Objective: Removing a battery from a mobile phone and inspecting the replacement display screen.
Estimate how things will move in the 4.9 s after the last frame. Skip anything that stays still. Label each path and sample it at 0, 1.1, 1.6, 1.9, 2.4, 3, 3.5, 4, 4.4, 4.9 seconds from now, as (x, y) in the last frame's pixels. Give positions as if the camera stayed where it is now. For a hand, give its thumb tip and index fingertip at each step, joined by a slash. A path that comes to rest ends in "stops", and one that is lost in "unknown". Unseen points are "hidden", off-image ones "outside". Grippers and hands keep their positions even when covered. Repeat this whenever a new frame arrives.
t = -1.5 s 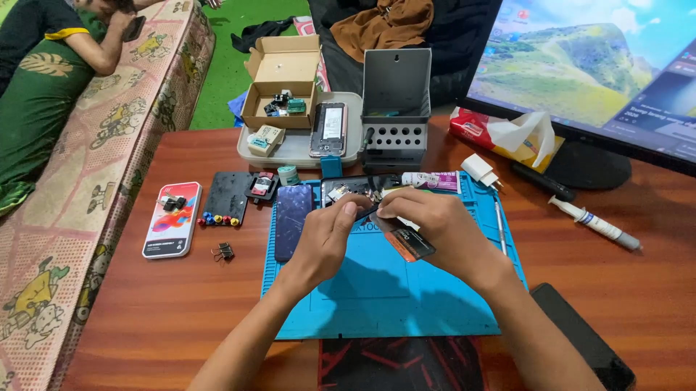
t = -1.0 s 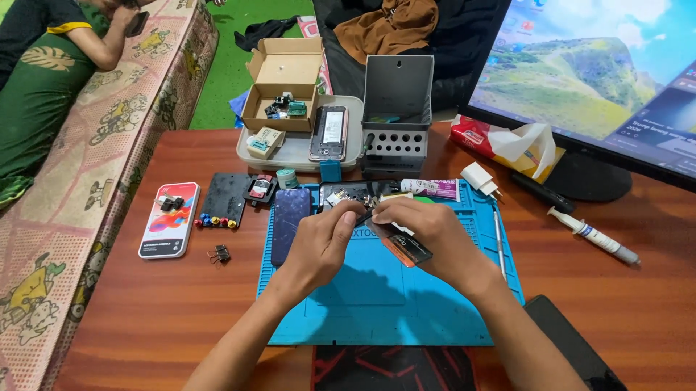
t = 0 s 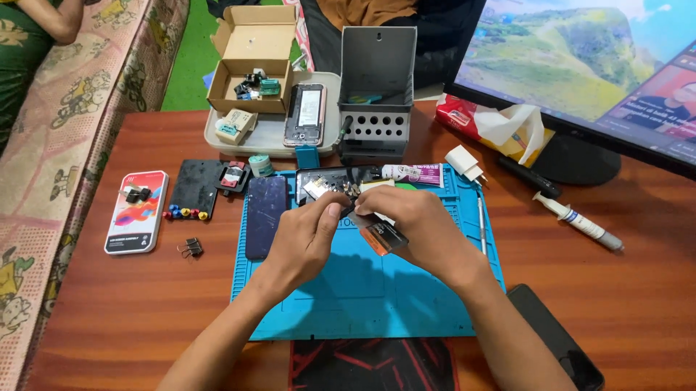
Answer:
black phone display assembly: (345, 212) (331, 209) (333, 208) (331, 205) (330, 203) (330, 204) (330, 208) (353, 200) (357, 196) (352, 188)
black and orange pry card: (378, 232) (395, 231) (391, 229) (384, 229) (379, 225) (380, 223) (379, 224) (415, 218) (414, 213) (409, 208)
left hand: (333, 206)/(353, 204) (312, 197)/(346, 191) (316, 200)/(345, 190) (313, 198)/(341, 188) (312, 196)/(338, 185) (315, 199)/(339, 187) (315, 201)/(339, 189) (337, 183)/(364, 168) (344, 179)/(367, 168) (339, 176)/(361, 170)
right hand: (365, 224)/(360, 220) (368, 216)/(358, 208) (362, 216)/(356, 209) (353, 212)/(352, 207) (351, 210)/(354, 207) (353, 208)/(356, 207) (353, 209)/(358, 207) (379, 202)/(385, 199) (379, 197)/(384, 191) (365, 192)/(372, 190)

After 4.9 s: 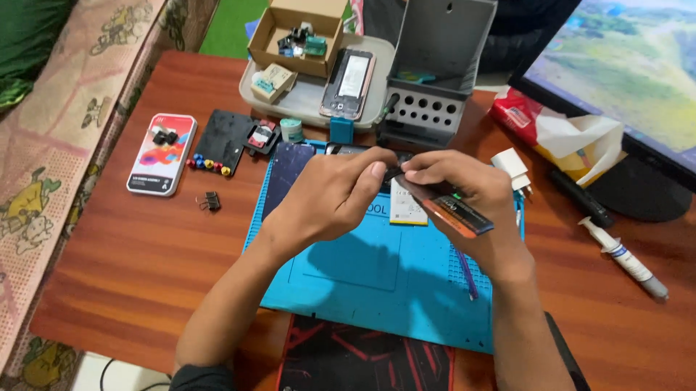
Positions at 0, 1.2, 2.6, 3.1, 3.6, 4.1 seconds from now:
right hand: (402, 184)/(411, 182) (409, 188)/(408, 181) (412, 195)/(409, 183) (414, 196)/(409, 184) (415, 192)/(413, 184) (415, 190)/(414, 184)

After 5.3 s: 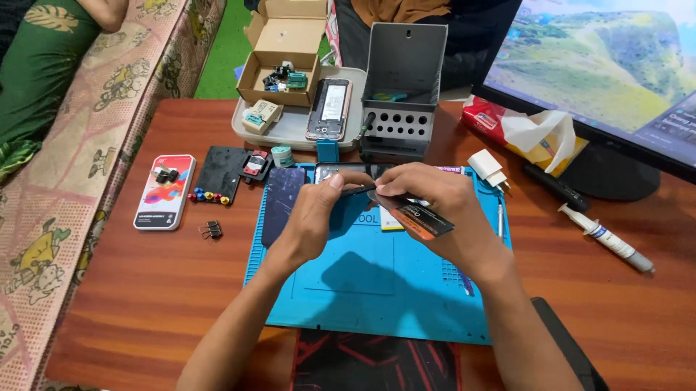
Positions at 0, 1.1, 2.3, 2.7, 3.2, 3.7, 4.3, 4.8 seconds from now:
black phone display assembly: (348, 209) (338, 245) (333, 253) (333, 247) (328, 250) (341, 241) (344, 236) (343, 235)
black and orange pry card: (416, 216) (393, 226) (382, 253) (387, 255) (381, 265) (398, 253) (400, 245) (399, 241)
left hand: (336, 176)/(380, 173) (324, 201)/(374, 211) (301, 221)/(369, 241) (305, 213)/(359, 241) (312, 223)/(356, 233) (337, 214)/(381, 216) (339, 210)/(383, 212) (337, 207)/(382, 206)
right hand: (388, 199)/(384, 195) (366, 224)/(365, 219) (355, 239)/(352, 237) (361, 238)/(357, 235) (357, 250)/(359, 252) (369, 238)/(370, 238) (371, 229)/(373, 226) (377, 227)/(371, 225)

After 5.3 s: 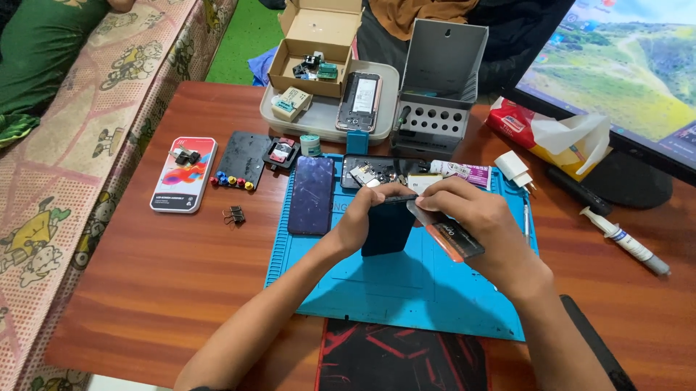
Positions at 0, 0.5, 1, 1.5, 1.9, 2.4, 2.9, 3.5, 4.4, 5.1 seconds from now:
black phone display assembly: (388, 226) (408, 215) (407, 210) (408, 215) (394, 209) (390, 206) (389, 204) (398, 209) stops
black and orange pry card: (449, 235) (460, 202) (462, 198) (497, 205) (479, 202) (459, 207) (442, 217) (463, 238) (433, 248) (424, 248)
left hand: (385, 191)/(422, 196) (403, 195)/(405, 178) (421, 218)/(416, 180) (422, 223)/(412, 196) (410, 208)/(391, 186) (407, 198)/(383, 182) (402, 197)/(378, 180) (413, 205)/(393, 188) (388, 209)/(400, 194) (404, 208)/(399, 197)
right hand: (428, 215)/(422, 215) (437, 201)/(427, 193) (431, 199)/(424, 194) (442, 199)/(441, 185) (432, 201)/(435, 192) (412, 195)/(428, 199) (410, 192)/(418, 201) (457, 205)/(441, 208) (440, 198)/(428, 218) (420, 215)/(417, 219)

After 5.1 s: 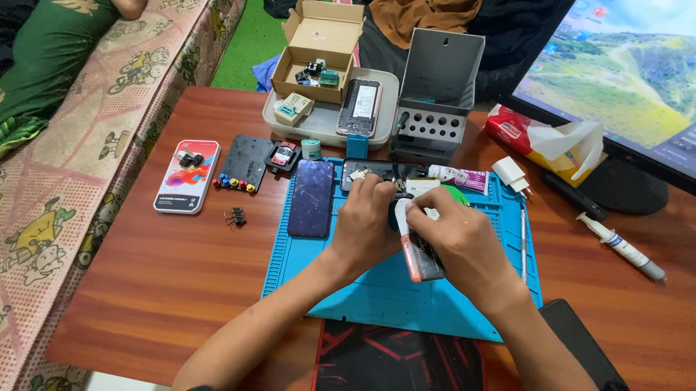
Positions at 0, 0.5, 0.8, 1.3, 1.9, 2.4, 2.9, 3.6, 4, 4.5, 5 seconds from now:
black phone display assembly: (393, 215) (399, 219) (402, 219) (387, 210) (387, 208) (386, 207) (390, 205) (388, 205) (389, 207) (401, 209) (408, 219)
black and orange pry card: (419, 249) (431, 238) (447, 209) (457, 213) (443, 207) (433, 213) (428, 218) (430, 215) (436, 217) (460, 201) (469, 204)
left hand: (400, 210)/(395, 198) (402, 215)/(403, 203) (415, 216)/(401, 204) (406, 200)/(381, 182) (401, 200)/(380, 181) (397, 199)/(378, 177) (401, 200)/(382, 181) (404, 197)/(382, 187) (403, 201)/(385, 184) (419, 214)/(400, 192) (424, 225)/(415, 202)
right hand: (415, 216)/(412, 221) (422, 224)/(423, 227) (427, 216)/(427, 207) (429, 194)/(428, 181) (410, 188)/(416, 191) (406, 191)/(412, 202) (408, 191)/(415, 204) (407, 189)/(411, 201) (407, 192)/(413, 201) (422, 189)/(425, 180) (428, 207)/(426, 197)

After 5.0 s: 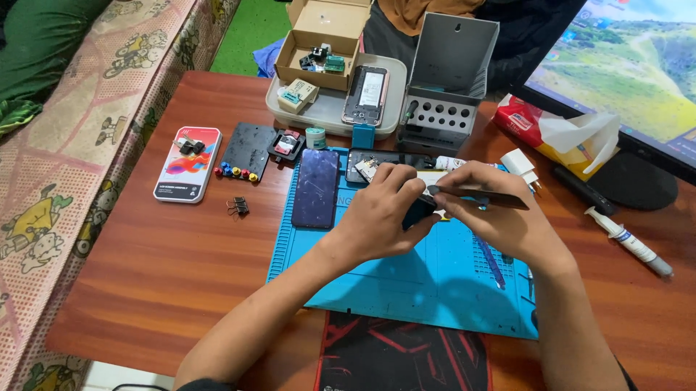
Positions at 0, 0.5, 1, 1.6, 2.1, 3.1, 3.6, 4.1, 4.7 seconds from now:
black phone display assembly: (416, 211) (417, 213) (400, 199) (398, 202) (403, 204) (411, 208) (408, 207) (399, 200) (394, 197)
black and orange pry card: (483, 197) (486, 222) (439, 238) (434, 233) (432, 235) (473, 195) (471, 194) (456, 192) (454, 191)
left hand: (433, 217)/(425, 193) (434, 219)/(416, 197) (407, 200)/(393, 183) (391, 200)/(401, 186) (410, 201)/(404, 188) (426, 209)/(413, 190) (425, 208)/(412, 187) (413, 194)/(402, 174) (402, 200)/(403, 158)
right hand: (439, 199)/(437, 188) (441, 216)/(443, 195) (428, 216)/(424, 208) (426, 205)/(423, 210) (421, 204)/(417, 204) (433, 203)/(432, 191) (435, 204)/(432, 192) (423, 187)/(420, 173) (421, 176)/(425, 170)

